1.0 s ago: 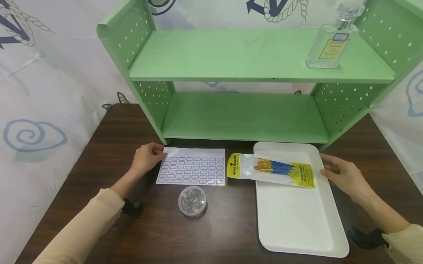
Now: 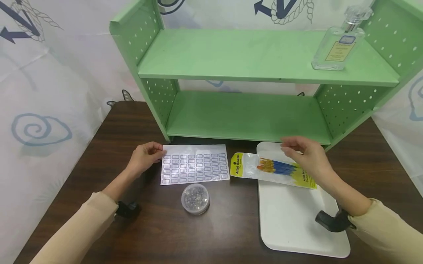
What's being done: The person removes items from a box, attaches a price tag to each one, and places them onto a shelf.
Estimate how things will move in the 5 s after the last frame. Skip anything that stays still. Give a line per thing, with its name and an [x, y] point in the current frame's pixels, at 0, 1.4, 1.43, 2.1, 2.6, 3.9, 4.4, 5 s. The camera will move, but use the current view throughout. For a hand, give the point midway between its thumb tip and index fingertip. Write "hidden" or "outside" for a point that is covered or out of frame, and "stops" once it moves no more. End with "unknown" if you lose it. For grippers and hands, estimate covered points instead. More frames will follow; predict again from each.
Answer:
white sheet of price labels: [195, 164] [194, 163] [193, 163] [196, 160] [199, 158] [204, 160] [206, 162] [207, 162]
left hand: [159, 152] [155, 151] [155, 151] [156, 147] [159, 145] [167, 142] [170, 144] [172, 145]
right hand: [276, 146] [220, 148] [220, 148] [224, 143] [221, 128] [171, 148] [173, 150] [175, 153]

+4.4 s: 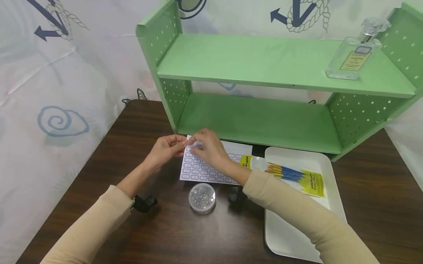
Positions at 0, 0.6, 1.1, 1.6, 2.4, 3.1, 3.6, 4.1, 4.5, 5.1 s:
white sheet of price labels: [215, 162] [217, 163] [217, 162] [217, 162] [216, 166] [216, 167] [213, 166] stops
small blue-bordered price sticker: hidden hidden hidden hidden [192, 148] [194, 150] [197, 145] [216, 154] [221, 161] [223, 176]
left hand: [182, 142] [184, 144] [184, 145] [186, 145] [186, 146] [187, 146] [181, 145] [175, 146] [193, 156] [215, 174]
right hand: [185, 148] [186, 151] [185, 151] [186, 151] [187, 153] [189, 153] [194, 143] [210, 151] [217, 162] [220, 174]

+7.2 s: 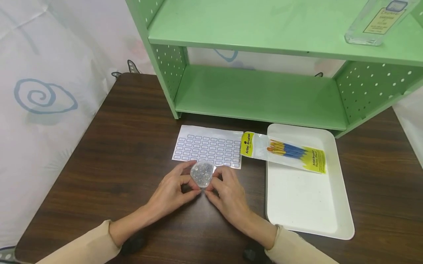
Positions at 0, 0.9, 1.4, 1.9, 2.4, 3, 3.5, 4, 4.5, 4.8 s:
round clear container of metal pins: [203, 176] [209, 171] stops
small blue-bordered price sticker: [203, 191] [208, 185] [209, 184] [209, 184] [209, 184] [211, 184] [211, 184] hidden hidden hidden
left hand: [193, 193] [199, 187] [199, 186] [199, 186] [198, 185] [197, 180] [199, 175] [202, 172] stops
right hand: [202, 192] [208, 186] [209, 185] [210, 184] [210, 184] [215, 182] [260, 160] [357, 118] [418, 93] [412, 89]

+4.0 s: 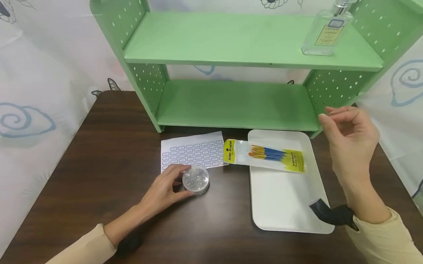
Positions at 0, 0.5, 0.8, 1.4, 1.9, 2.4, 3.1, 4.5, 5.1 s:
round clear container of metal pins: [196, 180] [196, 181] [196, 182] [195, 182] [196, 184] [200, 169] [214, 107] [234, 41] [234, 41]
small blue-bordered price sticker: hidden hidden hidden hidden [198, 196] [200, 181] [214, 118] [237, 44] [237, 45]
left hand: [187, 181] [186, 180] [186, 180] [187, 182] [187, 183] [189, 168] [200, 105] [221, 31] [222, 32]
right hand: [318, 119] [366, 93] [362, 91] [355, 90] stops

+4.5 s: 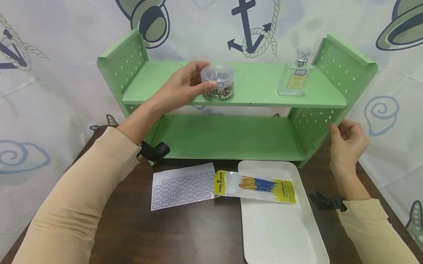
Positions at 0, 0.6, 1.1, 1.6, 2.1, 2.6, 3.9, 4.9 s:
left hand: [207, 76] [208, 76] [208, 77] [209, 77] [209, 77] [207, 75] [204, 73] [206, 137]
right hand: [327, 122] [327, 122] [327, 122] [326, 122] [327, 122] [326, 123] [295, 171] [293, 177]

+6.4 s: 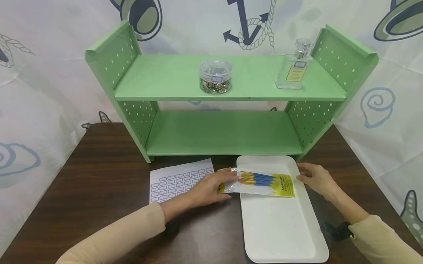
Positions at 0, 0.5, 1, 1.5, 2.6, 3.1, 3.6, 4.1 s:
yellow and clear pack of artist brushes: [254, 182] [254, 182] [252, 186] [229, 194] [200, 207] [191, 212] stops
left hand: [228, 187] [229, 186] [223, 187] [197, 198] [164, 217] [158, 219] stops

